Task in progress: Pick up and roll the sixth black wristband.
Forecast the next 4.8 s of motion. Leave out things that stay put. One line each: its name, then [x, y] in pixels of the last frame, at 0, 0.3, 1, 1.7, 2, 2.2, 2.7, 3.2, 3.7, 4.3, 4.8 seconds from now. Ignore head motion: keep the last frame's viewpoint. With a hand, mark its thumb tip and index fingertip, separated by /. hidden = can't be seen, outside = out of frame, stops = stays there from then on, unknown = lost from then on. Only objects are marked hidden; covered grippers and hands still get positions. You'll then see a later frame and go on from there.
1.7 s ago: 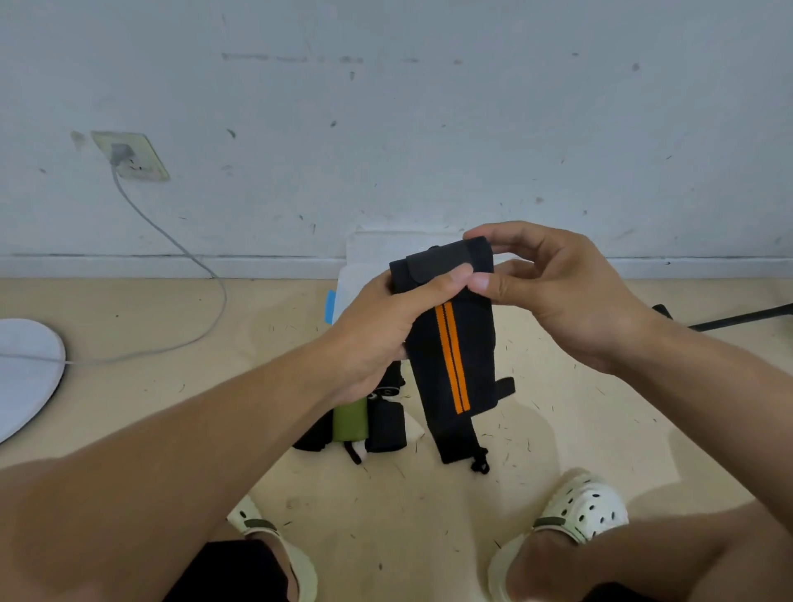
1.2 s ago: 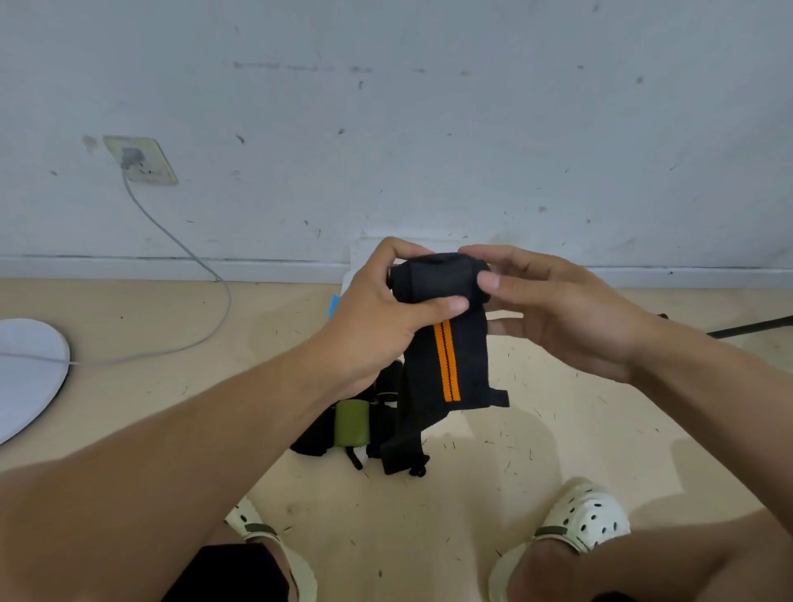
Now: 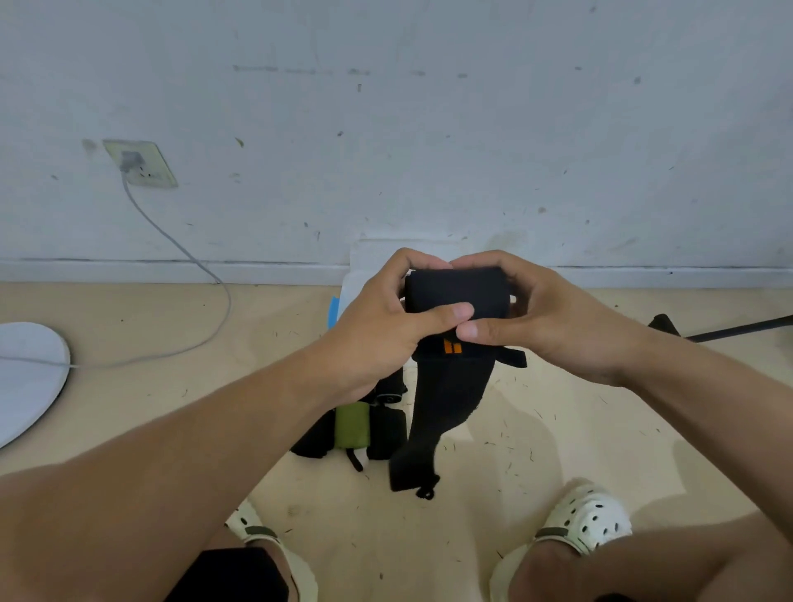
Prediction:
black wristband with orange stripes: [456, 304] [462, 307] [448, 307] [455, 312] [442, 308] [438, 299] [437, 326] [445, 318] [444, 312] [438, 317] [435, 312]
left hand: [468, 307]/[453, 276] [473, 272]/[471, 276] [468, 324]/[452, 276] [455, 259]/[439, 241] [449, 275]/[443, 277] [447, 286]/[431, 262] [440, 288]/[445, 278] [436, 261]/[461, 282] [457, 294]/[439, 270] [436, 267]/[431, 266] [448, 261]/[438, 262]
right hand: [465, 330]/[451, 272] [462, 328]/[458, 264] [458, 302]/[442, 257] [457, 317]/[453, 234] [444, 333]/[443, 242] [453, 284]/[449, 227] [446, 313]/[461, 249] [452, 331]/[453, 268] [461, 324]/[438, 293] [442, 338]/[443, 257] [452, 309]/[448, 256]

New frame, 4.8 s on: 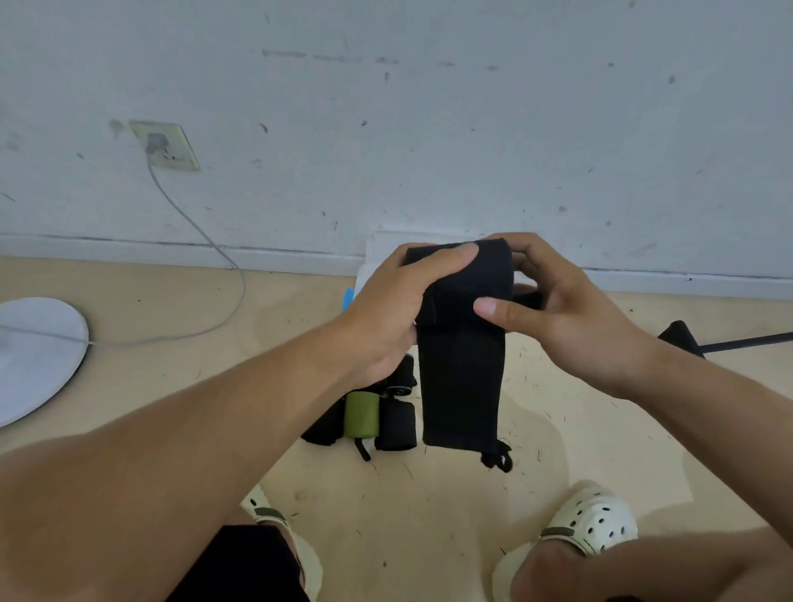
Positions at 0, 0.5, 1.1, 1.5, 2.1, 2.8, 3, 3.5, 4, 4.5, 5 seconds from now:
black wristband with orange stripes: [461, 304] [450, 301] [458, 296] [462, 280] [464, 284] [465, 290] [466, 287] [456, 280] [437, 327] [428, 325] [419, 321]
left hand: [478, 253]/[464, 255] [467, 263]/[449, 245] [476, 256]/[458, 248] [480, 259]/[460, 251] [482, 291]/[461, 250] [471, 255]/[463, 256] [468, 259]/[458, 260] [463, 274]/[429, 236] [424, 298]/[428, 320] [448, 339]/[448, 336] [465, 374]/[409, 323]
right hand: [480, 302]/[477, 249] [485, 301]/[470, 242] [479, 312]/[483, 244] [476, 316]/[484, 244] [501, 258]/[463, 269] [496, 293]/[480, 256] [496, 296]/[483, 246] [477, 265]/[445, 289] [434, 315]/[438, 326] [443, 305]/[431, 311] [417, 313]/[411, 324]

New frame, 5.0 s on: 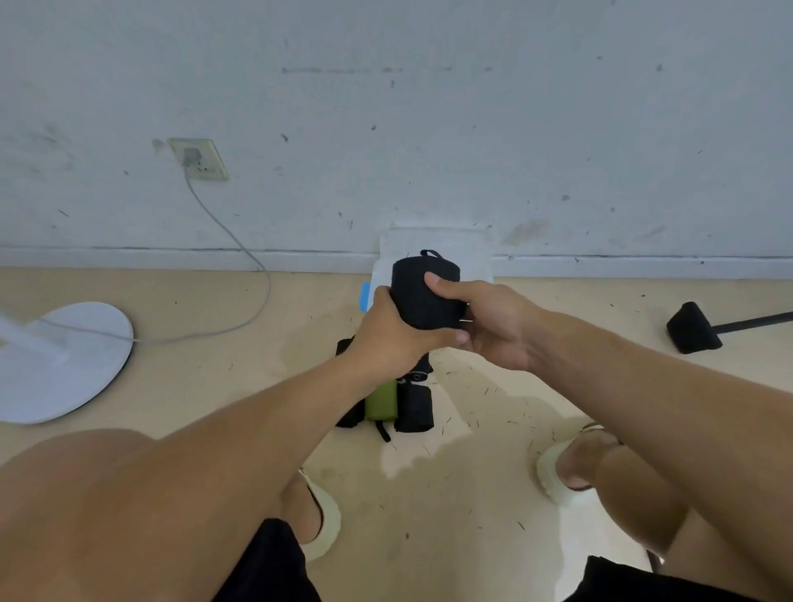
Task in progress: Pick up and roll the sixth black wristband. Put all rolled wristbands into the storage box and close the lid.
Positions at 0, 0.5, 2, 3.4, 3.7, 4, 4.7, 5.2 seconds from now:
black wristband with orange stripes: [426, 292] [435, 312] [451, 370] [445, 377] [436, 300] [423, 301] [398, 308] [397, 301]
left hand: [469, 336]/[419, 298] [446, 356]/[418, 292] [407, 421]/[402, 376] [403, 330]/[413, 315] [387, 308]/[385, 283] [385, 311]/[372, 281] stops
right hand: [423, 283]/[420, 296] [426, 300]/[421, 309] [440, 362]/[463, 360] [444, 396]/[441, 360] [431, 327]/[442, 282] [426, 319]/[423, 286] [393, 309]/[412, 303] [396, 298]/[409, 301]

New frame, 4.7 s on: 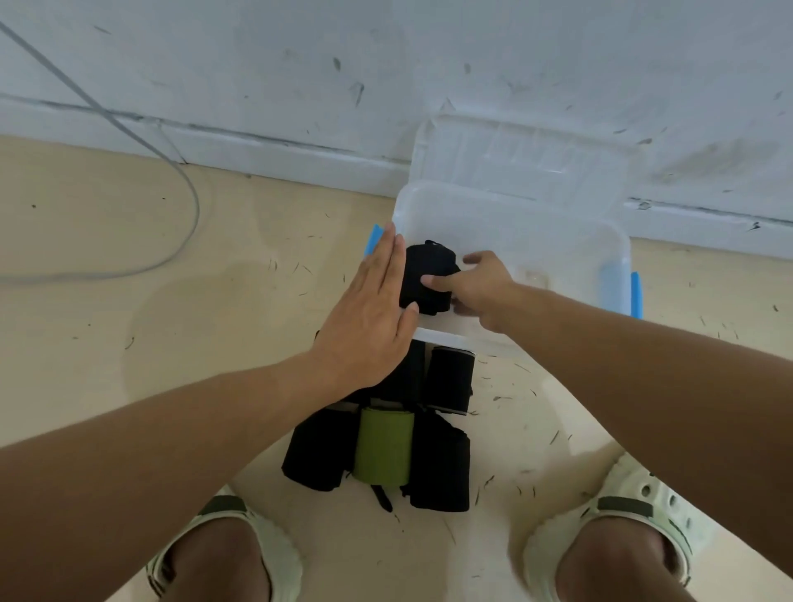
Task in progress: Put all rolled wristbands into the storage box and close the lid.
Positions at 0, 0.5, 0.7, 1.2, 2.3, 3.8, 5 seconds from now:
rolled black wristband: [440, 464] [440, 464] [440, 464] [439, 463] [507, 287] [474, 288] [477, 291]
rolled green wristband: [383, 447] [383, 447] [383, 447] [383, 447] [383, 447] [383, 447] [396, 471]
left hand: [410, 299]/[392, 236] [404, 302]/[398, 237] [404, 303]/[400, 241] [409, 302]/[402, 251] [408, 304]/[406, 256] [412, 301]/[402, 250] [381, 321]/[348, 263]
right hand: [421, 281]/[452, 266] [431, 262]/[449, 264] [484, 249]/[490, 230] [424, 479]/[460, 454] [487, 301]/[509, 291] [478, 268]/[504, 272] [374, 517]/[398, 444]

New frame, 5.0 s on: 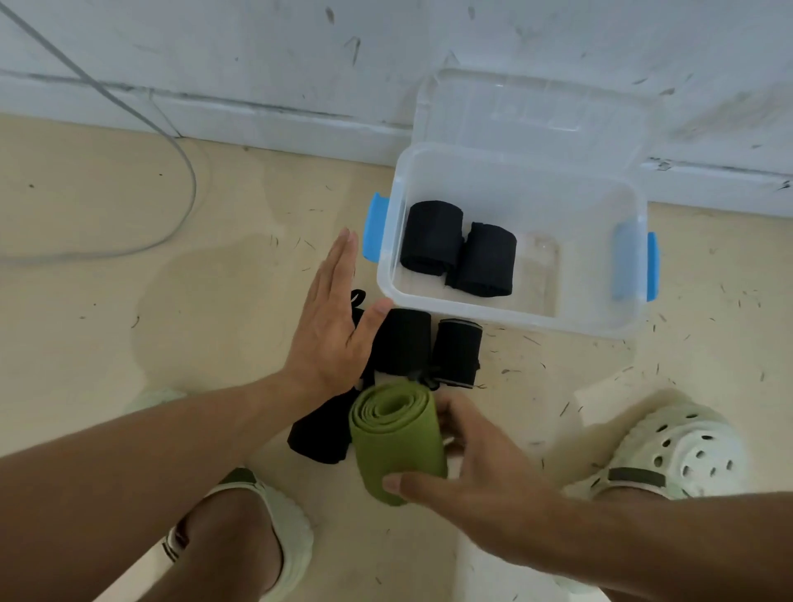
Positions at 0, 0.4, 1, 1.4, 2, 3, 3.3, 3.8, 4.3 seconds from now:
rolled green wristband: [399, 441] [523, 224] [537, 256] [546, 251] stops
rolled black wristband: [322, 428] [322, 428] [322, 428] [322, 428] [322, 428] [315, 432] [341, 441] [471, 201] [426, 278]
left hand: [384, 292]/[349, 234] [435, 242]/[413, 180] [446, 265]/[437, 221] [446, 265]/[435, 219] [441, 262]/[432, 208] [329, 291]/[306, 261] [321, 260]/[303, 233] [441, 301]/[386, 207] [442, 300]/[386, 209]
right hand: [380, 487]/[403, 415] [511, 248]/[547, 219] [558, 280]/[550, 270] [486, 298]/[477, 304] [478, 281]/[478, 291] [305, 433]/[344, 411] [331, 446]/[354, 408] [466, 211]/[486, 168] [434, 293]/[424, 255]

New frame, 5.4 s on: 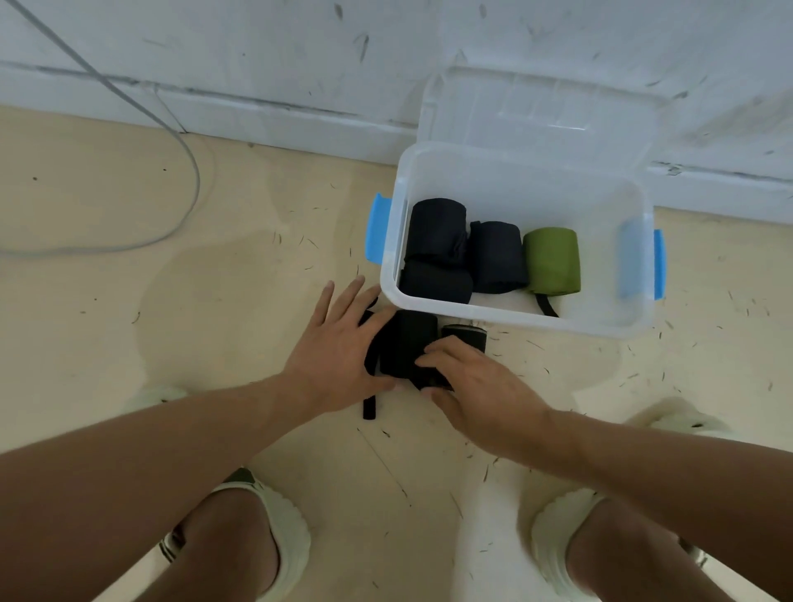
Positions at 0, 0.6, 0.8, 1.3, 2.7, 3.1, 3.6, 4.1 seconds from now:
rolled black wristband: [408, 344] [399, 375] [397, 373] [502, 319] [503, 303] [519, 304] stops
rolled black wristband: [370, 348] [329, 332] [346, 327] [364, 335] [364, 335] [345, 345] [385, 377] [434, 360]
black wristband with gray edging: [465, 339] [478, 356] [481, 360] [484, 369] [484, 369] [484, 369] [484, 369] hidden
left hand: [404, 379]/[396, 296] [398, 423]/[369, 347] [405, 410]/[371, 348] [401, 261]/[384, 247] [448, 285]/[410, 210] [331, 303]/[322, 309] [379, 339]/[370, 346] [387, 272]/[385, 287]
right hand: [426, 386]/[413, 352] [390, 390]/[412, 356] [384, 393]/[410, 360] [482, 367]/[514, 283] [506, 313]/[503, 291] [403, 333]/[385, 322] [369, 368]/[386, 375] [402, 408]/[435, 320]

